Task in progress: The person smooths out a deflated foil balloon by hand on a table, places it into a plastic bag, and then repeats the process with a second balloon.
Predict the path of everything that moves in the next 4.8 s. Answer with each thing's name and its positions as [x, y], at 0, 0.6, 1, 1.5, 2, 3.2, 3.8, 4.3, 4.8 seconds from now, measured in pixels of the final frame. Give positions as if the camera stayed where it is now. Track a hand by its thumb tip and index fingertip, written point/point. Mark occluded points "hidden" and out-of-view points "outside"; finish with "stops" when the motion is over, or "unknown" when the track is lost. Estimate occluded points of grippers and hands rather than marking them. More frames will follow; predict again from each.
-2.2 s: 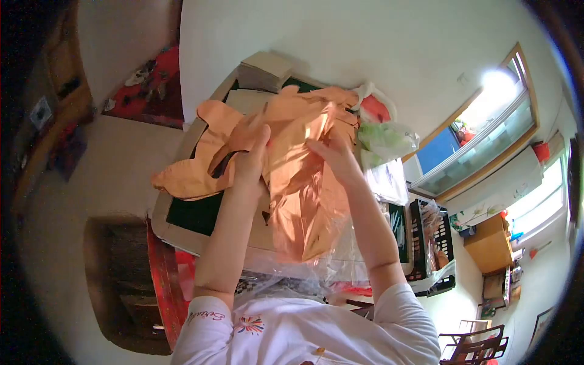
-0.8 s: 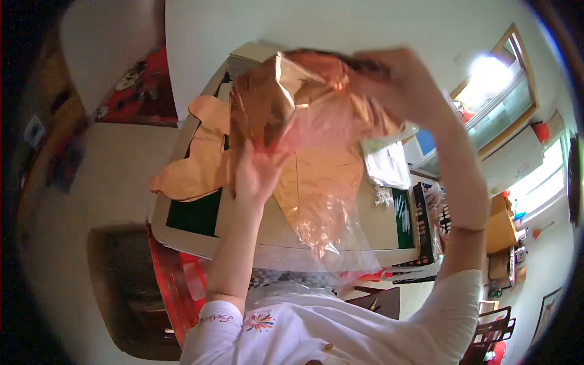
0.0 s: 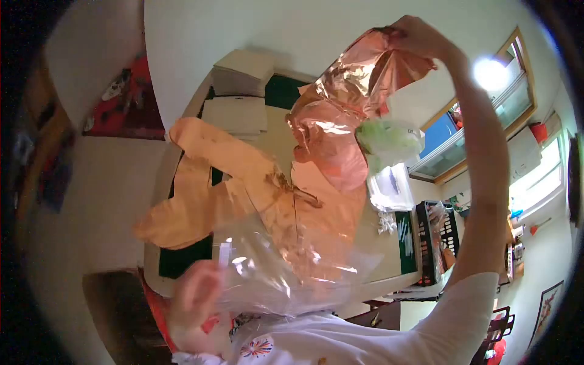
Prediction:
stack of rose-gold foil balloons: [347, 96] [310, 95] [306, 103] stops
clear plastic bag: [283, 269] [166, 251] [181, 192] [260, 241] [249, 273] [275, 286] [238, 295] [160, 294] [105, 185]
left hand: [221, 285]/[218, 275] [124, 259]/[115, 251] [129, 251]/[124, 240] [236, 255]/[228, 222] [238, 264]/[242, 242] [288, 279]/[288, 272] [281, 267]/[279, 260] [224, 259]/[215, 251] [120, 193]/[107, 188]
right hand: [391, 40]/[386, 33] [286, 121]/[289, 120] [278, 131]/[279, 95] [270, 216]/[273, 196] [268, 278]/[272, 252] [242, 262]/[239, 243] [243, 244]/[234, 245] [196, 225]/[190, 207] [240, 250]/[224, 226]

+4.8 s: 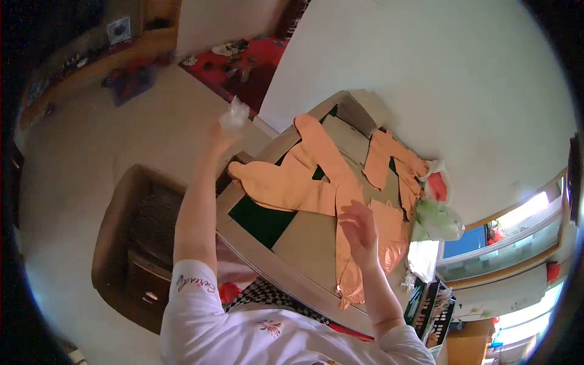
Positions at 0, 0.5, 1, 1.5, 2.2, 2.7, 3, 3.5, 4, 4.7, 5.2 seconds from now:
rose-gold foil letter balloon: hidden hidden hidden hidden hidden [401, 161] [399, 163] [399, 164] [399, 164] [439, 152] [455, 186]
left hand: [231, 131]/[219, 118] [261, 131]/[257, 121] [258, 124]/[252, 124] [222, 137]/[218, 136] [354, 150]/[356, 147] [371, 183]/[373, 179] [370, 181]/[368, 178] [377, 166]/[374, 164] [381, 161]/[379, 159] [371, 175]/[371, 173] [419, 176]/[436, 155]
right hand: [346, 227]/[351, 203] [367, 253]/[366, 246] [394, 249]/[392, 245] [398, 229]/[397, 225] [375, 178]/[378, 177] [381, 173]/[380, 176] [383, 174]/[380, 173] [381, 184]/[385, 181] [380, 181]/[381, 180] [465, 153]/[464, 154] [465, 205]/[467, 199]

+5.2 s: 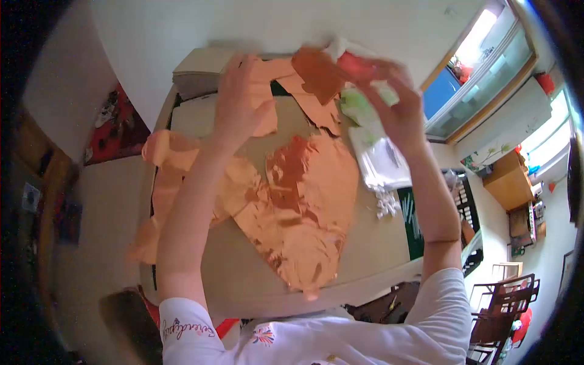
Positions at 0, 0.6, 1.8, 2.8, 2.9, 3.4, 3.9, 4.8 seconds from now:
rose-gold foil letter balloon: [321, 73] [311, 218] [313, 223] [309, 213] [308, 213] [307, 217] [309, 215] [309, 210]
left hand: [266, 101]/[256, 58] [279, 249]/[285, 232] [284, 254]/[290, 244] [115, 212]/[108, 200] [145, 203]/[134, 188] [289, 238]/[298, 225] [301, 245]/[307, 232] [289, 237]/[296, 221]
right hand: [367, 86]/[363, 74] [321, 276]/[313, 273] [336, 238]/[340, 236] [340, 226]/[341, 214] [339, 226]/[339, 214] [336, 230]/[334, 216] stops

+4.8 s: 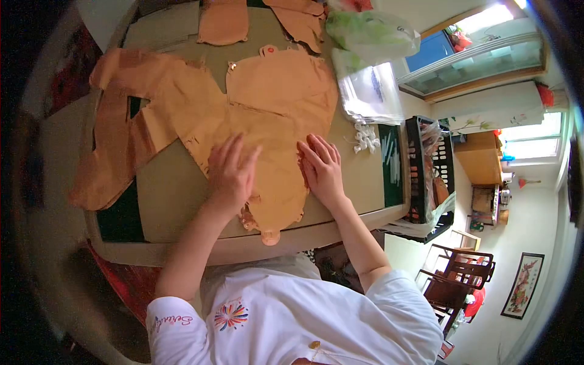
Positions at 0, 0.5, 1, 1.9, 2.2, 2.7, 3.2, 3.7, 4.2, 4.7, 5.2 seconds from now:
left hand: [248, 164]/[257, 144] [219, 179]/[222, 166] [234, 204]/[239, 184] [239, 204]/[239, 185] [241, 206]/[240, 185] [243, 208]/[239, 184] [255, 165]/[257, 137] [277, 162]/[283, 135] stops
right hand: [304, 161]/[302, 143] [310, 166]/[309, 152] [303, 197]/[297, 178] [294, 201]/[288, 181] [296, 200]/[289, 182] [311, 191]/[302, 178] [315, 144]/[312, 123] [310, 137]/[305, 121] [308, 139]/[303, 123] [311, 136]/[312, 121] [286, 229]/[281, 217]

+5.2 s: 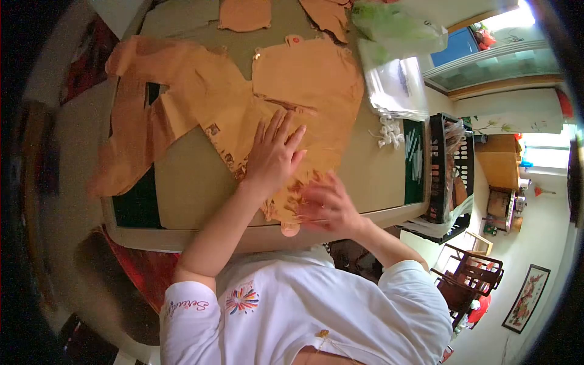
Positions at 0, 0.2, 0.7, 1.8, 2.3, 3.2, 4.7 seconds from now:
right hand: [306, 221]/[301, 209] [296, 242]/[291, 230] [296, 237]/[290, 230] [299, 239]/[292, 230] [346, 128]/[352, 121] [315, 147]/[316, 122] [335, 59]/[340, 50]

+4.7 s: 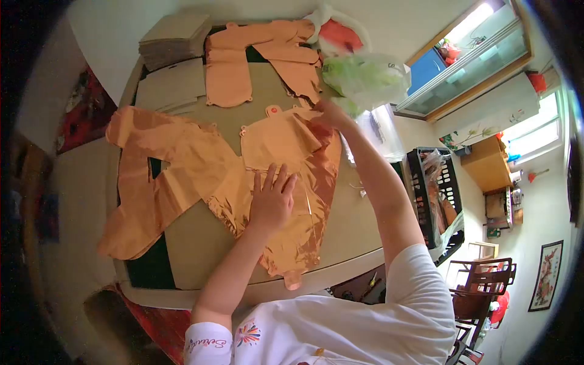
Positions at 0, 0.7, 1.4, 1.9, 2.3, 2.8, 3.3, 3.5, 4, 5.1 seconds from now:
left hand: [289, 194]/[292, 175] [289, 195]/[292, 175] [290, 197]/[291, 176] [290, 195]/[292, 174] [290, 193]/[292, 175] [291, 192]/[288, 171] [288, 162]/[291, 145] [279, 162]/[282, 144] [286, 149]/[291, 136] [292, 172]/[286, 150]
right hand: [312, 121]/[315, 111] [312, 117]/[319, 99] [311, 152]/[306, 138] [298, 158]/[296, 143] [303, 162]/[302, 147] [298, 170]/[293, 152] [297, 173]/[293, 152] [298, 173]/[294, 153] [298, 175]/[292, 154] [323, 137]/[327, 122]

